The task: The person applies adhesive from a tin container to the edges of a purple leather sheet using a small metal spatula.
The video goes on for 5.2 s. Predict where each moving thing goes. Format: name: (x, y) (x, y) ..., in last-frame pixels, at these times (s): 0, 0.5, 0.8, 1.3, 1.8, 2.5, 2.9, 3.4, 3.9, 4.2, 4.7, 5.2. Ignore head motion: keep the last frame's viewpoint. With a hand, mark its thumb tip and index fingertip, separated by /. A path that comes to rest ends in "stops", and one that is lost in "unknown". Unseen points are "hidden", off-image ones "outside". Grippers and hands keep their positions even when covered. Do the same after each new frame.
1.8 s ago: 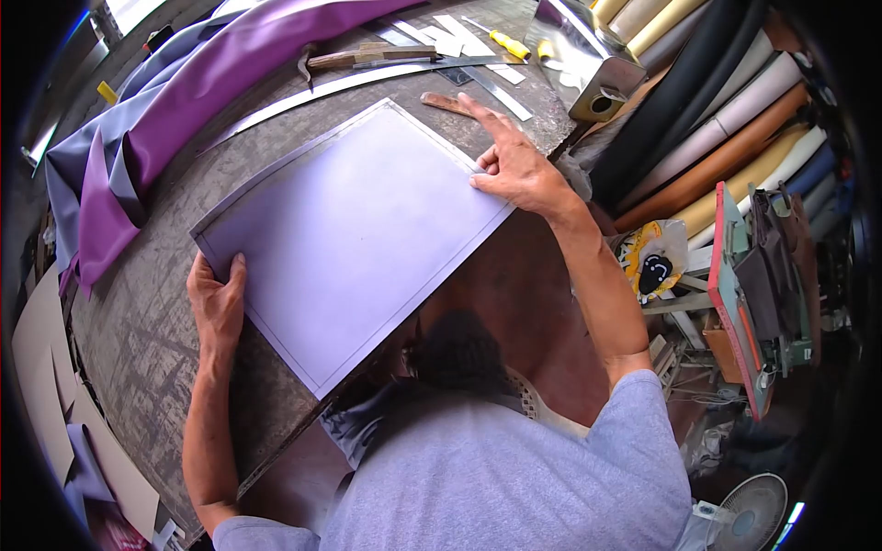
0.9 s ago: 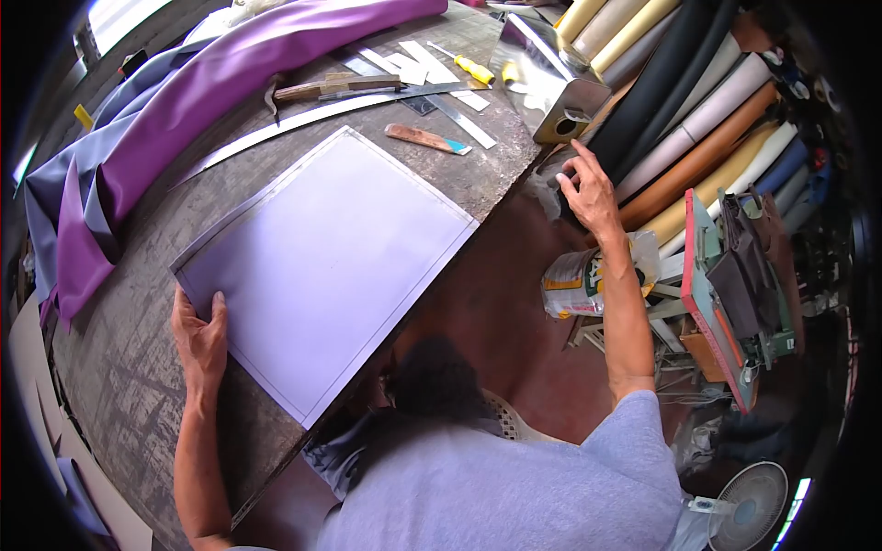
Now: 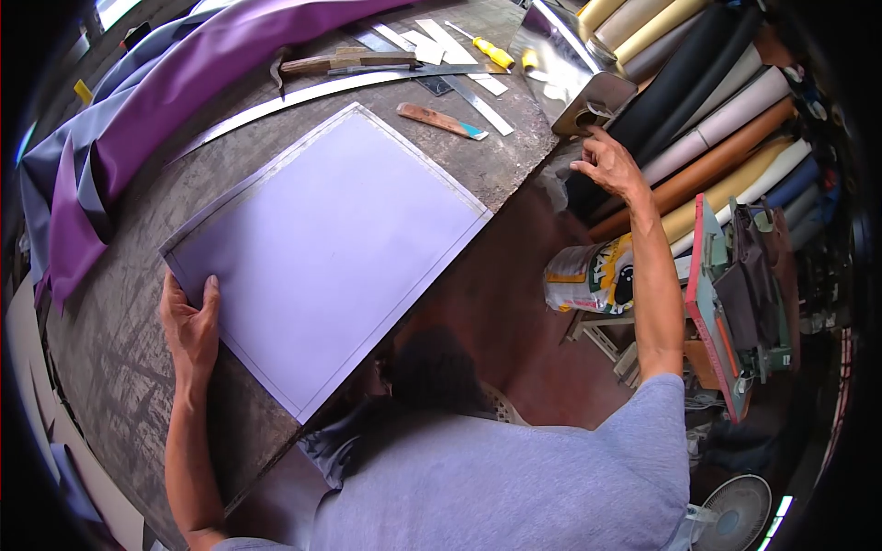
lavender leather sheet with glued borders: (328, 255) (325, 256) (324, 257) (324, 261) (322, 264) (322, 261) (324, 258) (324, 259) (311, 272) (305, 275) (296, 283) (287, 284)
left hand: (209, 277)/(199, 250) (209, 279)/(197, 252) (209, 279)/(198, 253) (207, 278)/(198, 255) (206, 281)/(195, 253) (202, 278)/(190, 252) (197, 270)/(181, 245) (200, 270)/(184, 245) (204, 273)/(189, 251) (204, 275)/(189, 252) (201, 273)/(183, 249) (203, 272)/(180, 248)
right hand: (573, 165)/(589, 157) (495, 249)/(504, 231) (480, 251)/(489, 235) (434, 306)/(438, 298) (482, 255)/(487, 239) (539, 225)/(548, 211) (566, 165)/(585, 154) (577, 162)/(596, 155) (439, 334)/(441, 317) (407, 344)/(410, 333) (359, 396)/(357, 396) (335, 424)/(330, 427)

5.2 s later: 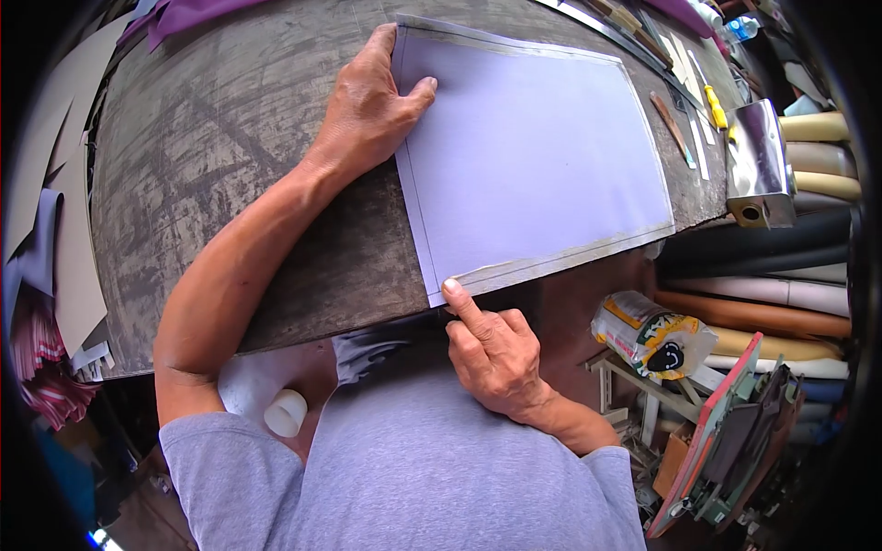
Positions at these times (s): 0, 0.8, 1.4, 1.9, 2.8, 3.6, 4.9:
lavender leather sheet with glued borders: (524, 158) (529, 162) (527, 154) (536, 160) (540, 160) (542, 176) (578, 149)
left hand: (434, 79)/(415, 38) (431, 78)/(415, 37) (432, 79)/(413, 38) (433, 80)/(421, 40) (429, 76)/(416, 39) (411, 94)/(383, 51) (470, 44)/(461, 21)
right hand: (461, 326)/(463, 327) (492, 331)/(500, 331) (439, 332)/(449, 327) (600, 280)/(614, 273) (656, 261)/(656, 262) (647, 281)/(685, 257) (705, 218)/(717, 191)

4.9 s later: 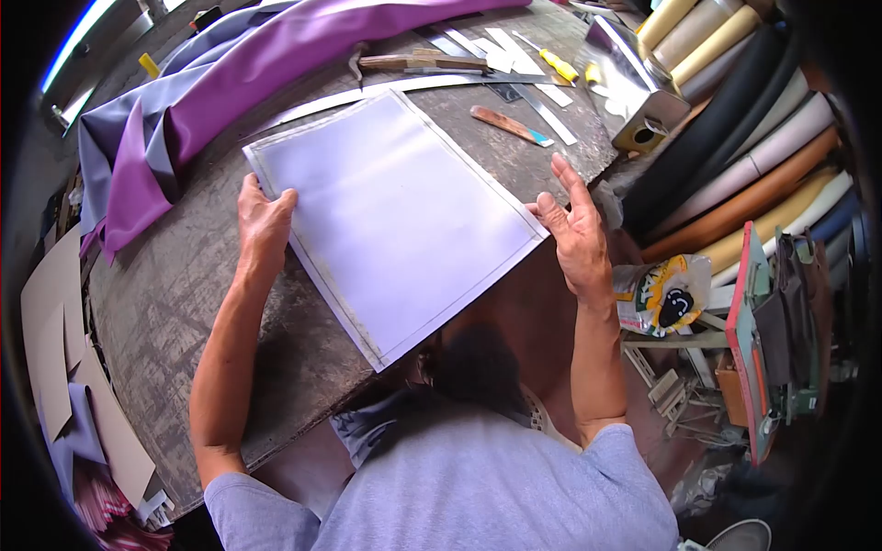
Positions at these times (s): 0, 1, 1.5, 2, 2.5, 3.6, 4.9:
left hand: (290, 192)/(280, 174) (282, 174)/(266, 160) stops
right hand: (541, 197)/(555, 158) (616, 173)/(643, 172) (628, 179)/(640, 179) (529, 266)/(538, 245) (501, 292)/(506, 276) (398, 382)/(401, 386) (626, 171)/(641, 167)

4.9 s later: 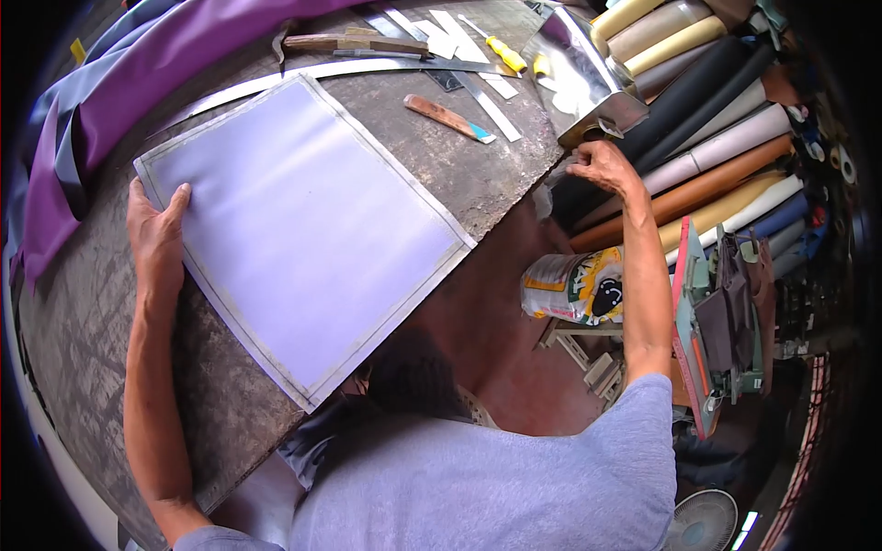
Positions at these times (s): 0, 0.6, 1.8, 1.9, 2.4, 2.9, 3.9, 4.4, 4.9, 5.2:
lavender leather sheet with glued borders: (303, 234) (305, 237) (307, 238) (307, 235) (307, 235) (308, 228) (306, 235) (301, 239) (307, 228) (243, 250)
left hand: (183, 183)/(169, 166) (185, 183)/(171, 169) (185, 181)/(167, 170) (185, 182)/(168, 169) (186, 182)/(167, 169) (186, 181)/(167, 172) (185, 185)/(164, 174) (185, 184)/(169, 168) (182, 191)/(164, 168) (120, 244)/(102, 219)
right hand: (571, 170)/(587, 166) (500, 284)/(507, 265) (428, 331)/(434, 319) (414, 345)/(418, 336) (396, 375)/(399, 361) (368, 394)/(365, 385) (347, 439)/(348, 432) (469, 288)/(474, 282) (496, 271)/(508, 264) (450, 179)/(461, 160)

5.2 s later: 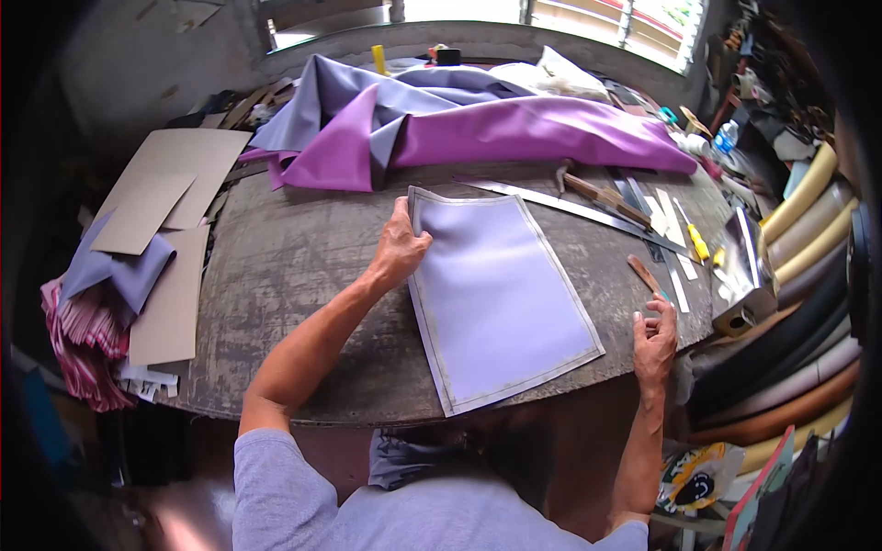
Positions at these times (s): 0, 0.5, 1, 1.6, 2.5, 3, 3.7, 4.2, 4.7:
lavender leather sheet with glued borders: (496, 296) (318, 312) (299, 245) (421, 110) (405, 118) stops
lavender leather sheet with marked borders: (87, 262) (87, 262) (87, 262) (87, 262) (87, 262) (87, 262) (84, 257) (82, 181) (576, 154)
left hand: (424, 232)/(416, 207) (256, 259)/(253, 231) (278, 176)/(282, 141) (369, 63)/(339, 47) (193, 276)/(186, 268) (145, 305)/(139, 303) (84, 261)/(82, 259) (68, 142)/(64, 120) (423, 157)/(427, 128)

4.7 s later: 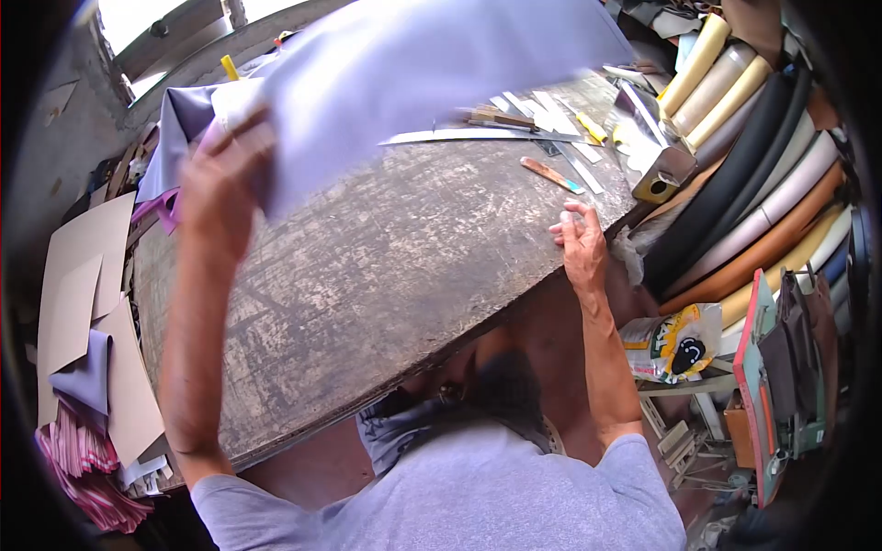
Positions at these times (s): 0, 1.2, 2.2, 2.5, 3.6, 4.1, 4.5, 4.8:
lavender leather sheet with marked borders: (420, 76) (451, 255) (456, 253) (455, 256) (450, 260) stops
left hand: (265, 135)/(265, 108) (347, 246)/(347, 222) (368, 240)/(366, 205) (363, 239)/(362, 207) (363, 239)/(360, 208) (357, 238)/(354, 207) stops
right hand: (562, 217)/(563, 211) (566, 240)/(579, 199) (643, 219)/(658, 218) (639, 228)/(654, 220) (582, 266)/(588, 254) (562, 282)/(567, 270) (535, 302)/(537, 294) (516, 324)/(515, 317)

